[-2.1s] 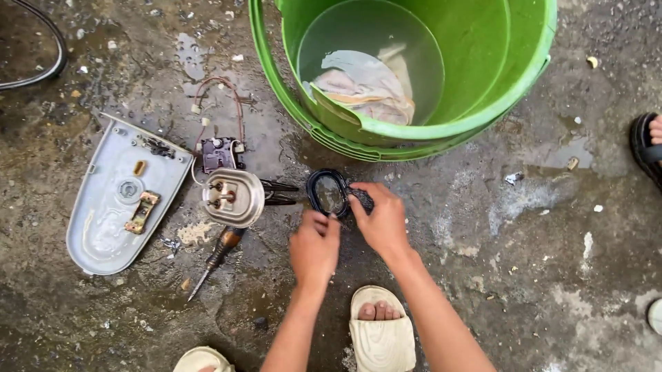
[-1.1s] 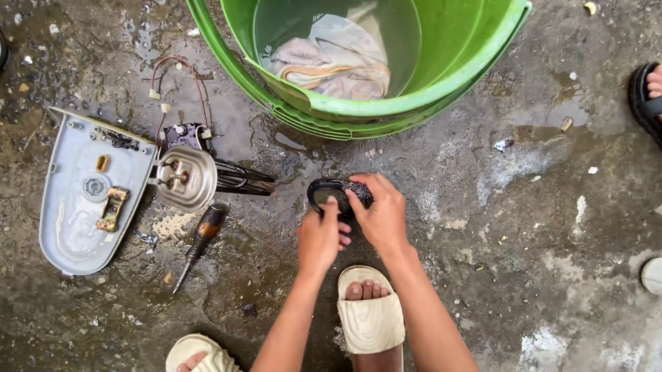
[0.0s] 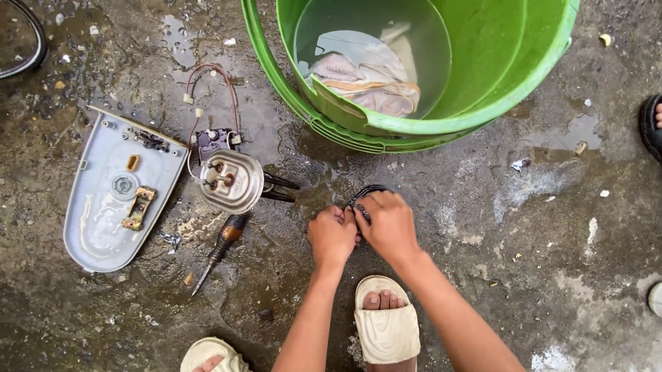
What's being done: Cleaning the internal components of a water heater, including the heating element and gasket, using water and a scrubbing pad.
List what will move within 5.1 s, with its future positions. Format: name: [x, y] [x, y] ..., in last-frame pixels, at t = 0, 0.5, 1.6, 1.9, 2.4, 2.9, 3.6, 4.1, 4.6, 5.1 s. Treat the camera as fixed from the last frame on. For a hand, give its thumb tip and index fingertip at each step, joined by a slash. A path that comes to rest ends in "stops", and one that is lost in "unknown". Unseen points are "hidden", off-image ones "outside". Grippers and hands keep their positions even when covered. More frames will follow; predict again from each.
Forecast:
black oval rubber gasket: [367, 199] [358, 208] [365, 211] [364, 207] [371, 212] [369, 206] [363, 206] [365, 204] [385, 214] [383, 21]
steel wool scrubbing pad: [361, 211] [360, 211] [390, 200] [389, 193] [390, 193] [378, 198] [373, 197] [369, 209] [510, 104] [482, 8]
left hand: [347, 213]/[351, 223] [346, 213]/[351, 224] [347, 220]/[350, 230] [350, 225]/[347, 226] [360, 214]/[353, 222] [354, 202]/[350, 207] [352, 201]/[347, 208] [350, 201]/[347, 208] [363, 213]/[360, 199] outside
right hand: [358, 206]/[361, 203] [355, 206]/[357, 202] [380, 197]/[383, 195] [390, 190]/[392, 184] [387, 199]/[393, 184] [371, 197]/[375, 185] [364, 194]/[366, 188] [363, 203]/[359, 199] [490, 103]/[486, 84] [458, 5]/outside

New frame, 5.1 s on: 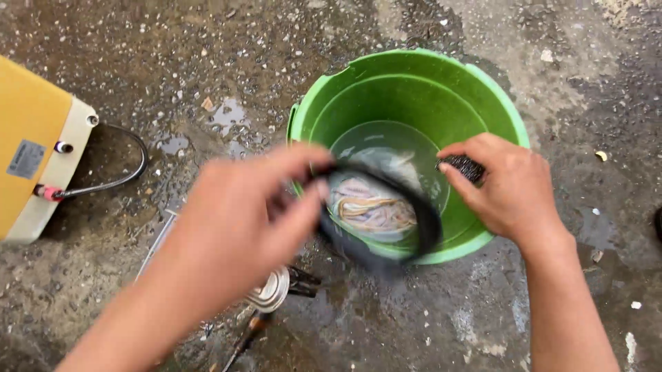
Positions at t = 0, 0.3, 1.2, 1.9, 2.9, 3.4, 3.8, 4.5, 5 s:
black oval rubber gasket: [374, 215] [385, 136] [386, 148] [120, 310] outside [98, 354] [107, 359] [66, 344] outside
steel wool scrubbing pad: [461, 168] [463, 167] [461, 166] [428, 151] hidden hidden hidden hidden hidden
heating element with oval metal flange: [279, 286] [279, 286] [279, 286] [279, 286] [279, 286] [279, 286] [279, 286] [279, 286] [264, 292]
cream cloth with orange trim: [374, 207] [374, 207] [374, 207] [374, 207] [377, 183] [378, 169] [352, 188] [312, 216] [312, 216]
left hand: [329, 200]/[347, 184] [352, 137]/[370, 122] [362, 147]/[369, 142] [152, 327]/[127, 328] [148, 369]/outside [157, 356]/[114, 371] [170, 358]/[130, 366] [139, 313]/[135, 324] outside/[64, 333]
right hand: [443, 167]/[443, 157] [446, 166]/[441, 158] [445, 167]/[446, 155] [431, 161]/[432, 155] [406, 204]/[404, 195] [420, 120]/[409, 122] unknown

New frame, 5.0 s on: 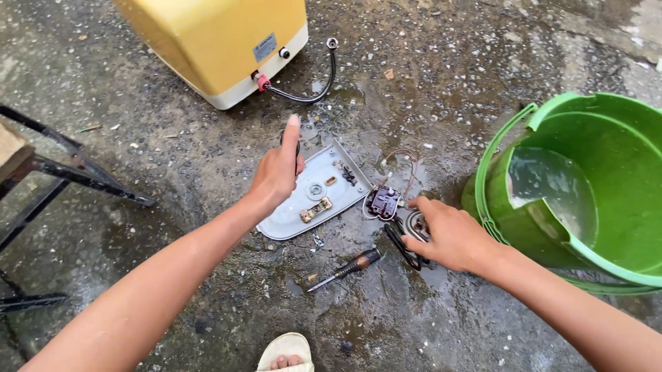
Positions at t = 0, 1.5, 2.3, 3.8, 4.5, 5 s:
black oval rubber gasket: [289, 145] [237, 223] stops
heating element with oval metal flange: [412, 234] [443, 280] [434, 294] [438, 285] stops
grey and yellow plastic cover panel: [314, 192] [311, 193] [303, 191] [280, 185] [279, 163] [280, 157]
bunch of small dark screws: [348, 174] [348, 174] [334, 165] [317, 158] hidden hidden
rusty brass mounting bracket: [316, 210] [316, 210] [313, 210] [332, 245] stops
left hand: [299, 120]/[299, 176] [278, 192]/[270, 189] [264, 207]/[263, 200] [242, 214]/[243, 205] [240, 214]/[249, 194] [235, 206]/[247, 189]
right hand: [404, 238]/[408, 207] [452, 294]/[434, 265] [432, 254]/[426, 245] [364, 167]/[349, 164] [319, 152]/[312, 150] [317, 157]/[310, 155]

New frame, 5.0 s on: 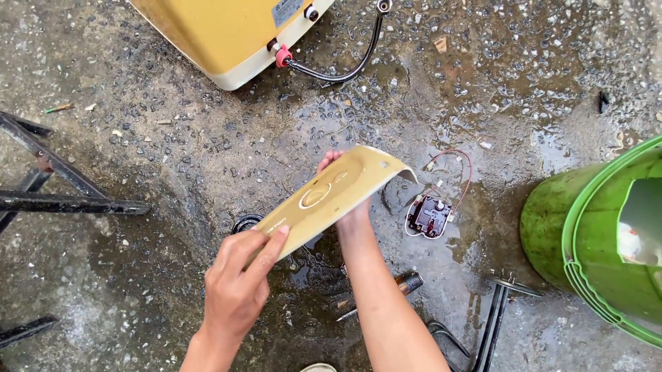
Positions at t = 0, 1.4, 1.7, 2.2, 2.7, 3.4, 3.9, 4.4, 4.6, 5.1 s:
heating element with oval metal flange: [492, 325] [492, 325] [492, 325] [492, 325] [492, 325] [492, 325] [492, 325] [492, 325] [491, 341] [489, 314]
grey and yellow plastic cover panel: [326, 194] [342, 212] [344, 216] [394, 240] outside outside stops
bunch of small dark screws: hidden hidden hidden hidden hidden [555, 344] [533, 316] [444, 278] [414, 290] [384, 293]
left hand: [260, 247]/[277, 229] [305, 231]/[298, 217] [308, 242]/[301, 224] [361, 284]/[350, 266] outside [576, 312]/[609, 314] [536, 285]/[564, 297] [458, 239]/[461, 267] [413, 249]/[413, 262] [370, 241]/[380, 267]
right hand: [351, 161]/[342, 157] [453, 186]/[436, 212] [389, 206]/[395, 235] [498, 275]/[533, 310] outside [644, 356]/[591, 351] outside outside/[550, 364] [489, 334]/[500, 322] outside/[526, 350]

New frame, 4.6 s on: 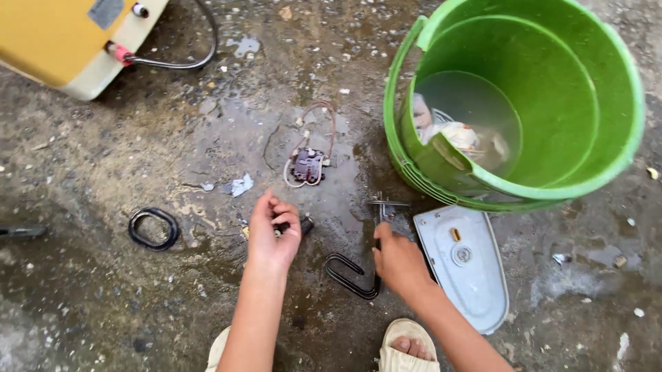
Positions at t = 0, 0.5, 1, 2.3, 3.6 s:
heating element with oval metal flange: [372, 256] [362, 233] stops
grey and yellow plastic cover panel: [463, 265] [463, 265] [463, 265] [463, 265] [499, 275]
pale pink cloth: [422, 112] [422, 112] [426, 123] outside [444, 239]
bunch of small dark screws: [279, 226] [226, 229] [236, 183] hidden hidden
left hand: [268, 191]/[268, 201] [208, 189]/[221, 208] [207, 128]/[232, 154] [417, 241]/[406, 235] [411, 260]/[404, 260]
right hand: [373, 252]/[379, 239] [366, 266]/[359, 242] [430, 151]/[424, 113] outside [439, 254]/[451, 235]

